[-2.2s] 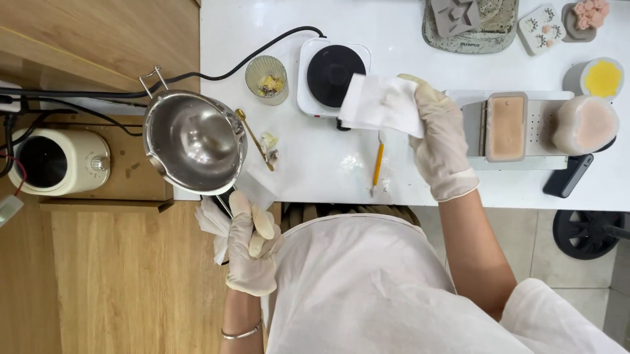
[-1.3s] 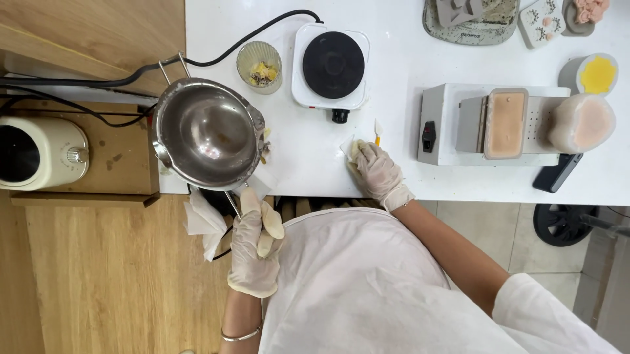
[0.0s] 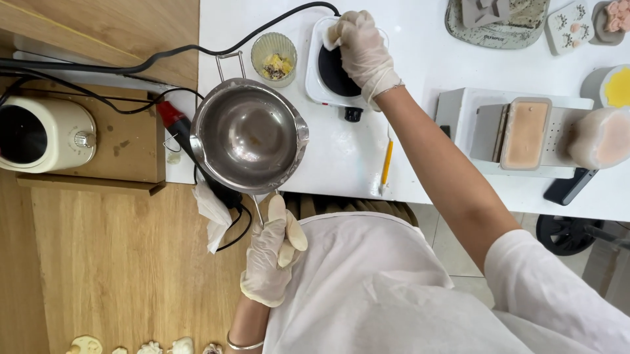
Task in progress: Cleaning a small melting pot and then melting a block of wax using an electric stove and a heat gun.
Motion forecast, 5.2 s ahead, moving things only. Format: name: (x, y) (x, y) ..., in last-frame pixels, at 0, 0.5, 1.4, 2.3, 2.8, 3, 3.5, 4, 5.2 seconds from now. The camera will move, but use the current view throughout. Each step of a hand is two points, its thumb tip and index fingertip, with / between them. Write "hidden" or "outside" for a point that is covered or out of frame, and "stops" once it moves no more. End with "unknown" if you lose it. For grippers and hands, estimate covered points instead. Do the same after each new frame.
steel melting pot: (249, 136) (251, 137) (299, 123) (322, 97) (324, 70) stops
white paper tissue: (332, 35) (365, 65) (403, 53) (356, 213) (322, 193) (314, 188) (316, 178) stops
black and red heat gun: (195, 152) (195, 152) (195, 152) (195, 152) (172, 217) (160, 203) (102, 299) outside (278, 112)
left hand: (275, 209)/(293, 244) (275, 204)/(293, 242) (315, 192)/(322, 228) (323, 166)/(337, 182) (206, 191)/(174, 194) (201, 187)/(162, 194) (162, 255)/(148, 227) (71, 323)/(31, 283) (308, 180)/(272, 149)
right hand: (347, 38)/(339, 37) (382, 67)/(377, 64) (397, 56)/(397, 52) (358, 217)/(356, 205) (315, 238)/(319, 201) (321, 232)/(316, 212) (325, 246)/(322, 240) (245, 286)/(225, 226) (281, 36)/(290, 48)

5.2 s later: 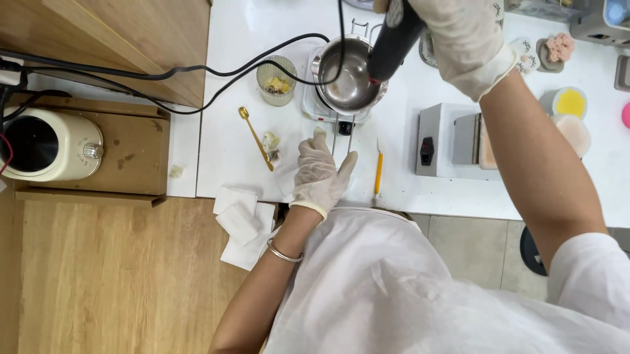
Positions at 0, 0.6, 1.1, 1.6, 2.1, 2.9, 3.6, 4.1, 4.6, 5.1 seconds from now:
black and red heat gun: (397, 34) (444, 19) (485, 8) (496, 9) (505, 13) (355, 79) (230, 126) (206, 160) (204, 164) (206, 156)
rectangular cream wax tablet: hidden outside outside outside outside outside outside outside outside (398, 49)
left hand: (356, 156)/(321, 131) (361, 109)/(346, 88) (387, 66)/(359, 29) (369, 28)/outside (371, 10)/outside (337, 37)/(316, 14) (257, 129)/(234, 69) (225, 149)/(187, 93) (224, 156)/(190, 143) (267, 148)/(239, 170)
right hand: outside outside outside outside outside (372, 63)/(369, 23) (223, 101)/(222, 111) outside outside (416, 25)/(414, 29)

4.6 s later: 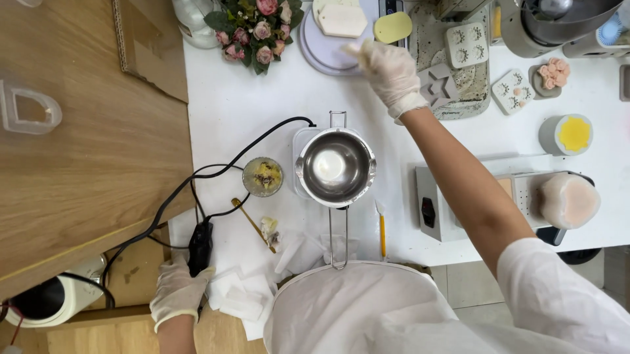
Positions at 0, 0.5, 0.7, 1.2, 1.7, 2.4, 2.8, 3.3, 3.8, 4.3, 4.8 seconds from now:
steel melting pot: (336, 167) (336, 167) (336, 167) (336, 167) (348, 168) (345, 158) (346, 157) (351, 160) (359, 158) stops
black and red heat gun: (199, 264) (198, 273) (214, 287) stops
rectangular cream wax tablet: (356, 53) (353, 160) (344, 172) (343, 174) (343, 174) (343, 174) (343, 166) (343, 164) (352, 161) stops
yellow-handled spatula: (382, 234) (382, 234) (382, 234) (393, 244) (425, 201) (403, 186) (388, 198) (384, 175) (382, 179) (374, 199) (385, 188)
left hand: (213, 271)/(179, 263) (249, 285)/(228, 301) (303, 302)/(265, 285) (334, 293)/(298, 270) (364, 221)/(361, 227) (352, 211)/(341, 230) (354, 212)/(346, 233) (357, 216)/(347, 232) (354, 216)/(350, 227) (362, 214)/(353, 230) (361, 214)/(351, 231)
right hand: (358, 54)/(367, 54) (363, 151)/(363, 149) (350, 172)/(349, 164) (389, 240)/(405, 236) (419, 200)/(417, 184) (409, 178)/(401, 175) (388, 191)/(385, 190) (375, 171)/(398, 171) (375, 176)/(398, 174) (368, 198)/(380, 196) (380, 184)/(393, 185)

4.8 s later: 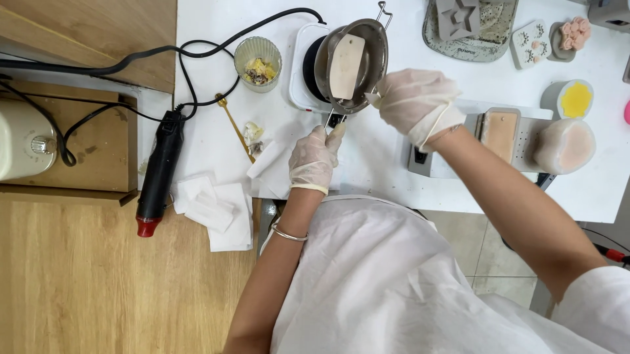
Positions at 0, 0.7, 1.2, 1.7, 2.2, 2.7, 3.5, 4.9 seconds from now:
steel melting pot: (352, 66) (350, 67) (349, 62) (347, 65) (350, 75) (360, 86) (355, 85) (335, 80)
rectangular cream wax tablet: (345, 67) (343, 67) (341, 64) (338, 71) (341, 77) (355, 86) (352, 86) (343, 81)
yellow-handled spatula: (378, 100) (367, 115) (379, 106) (358, 120) (382, 87) (363, 119) (361, 102) (374, 75)
left hand: (343, 129)/(326, 148) (345, 130)/(329, 149) (342, 131)/(332, 147) (349, 129)/(340, 151) (344, 149)/(330, 159) (344, 147)/(328, 159) (344, 146)/(329, 159) (332, 131)/(319, 135)
right hand: (372, 98)/(386, 103) (374, 124)/(371, 123) (369, 101)/(380, 114) (356, 128)/(361, 138) (379, 83)/(379, 90) (358, 116)/(383, 122) (346, 113)/(354, 117) (389, 74)/(399, 76)

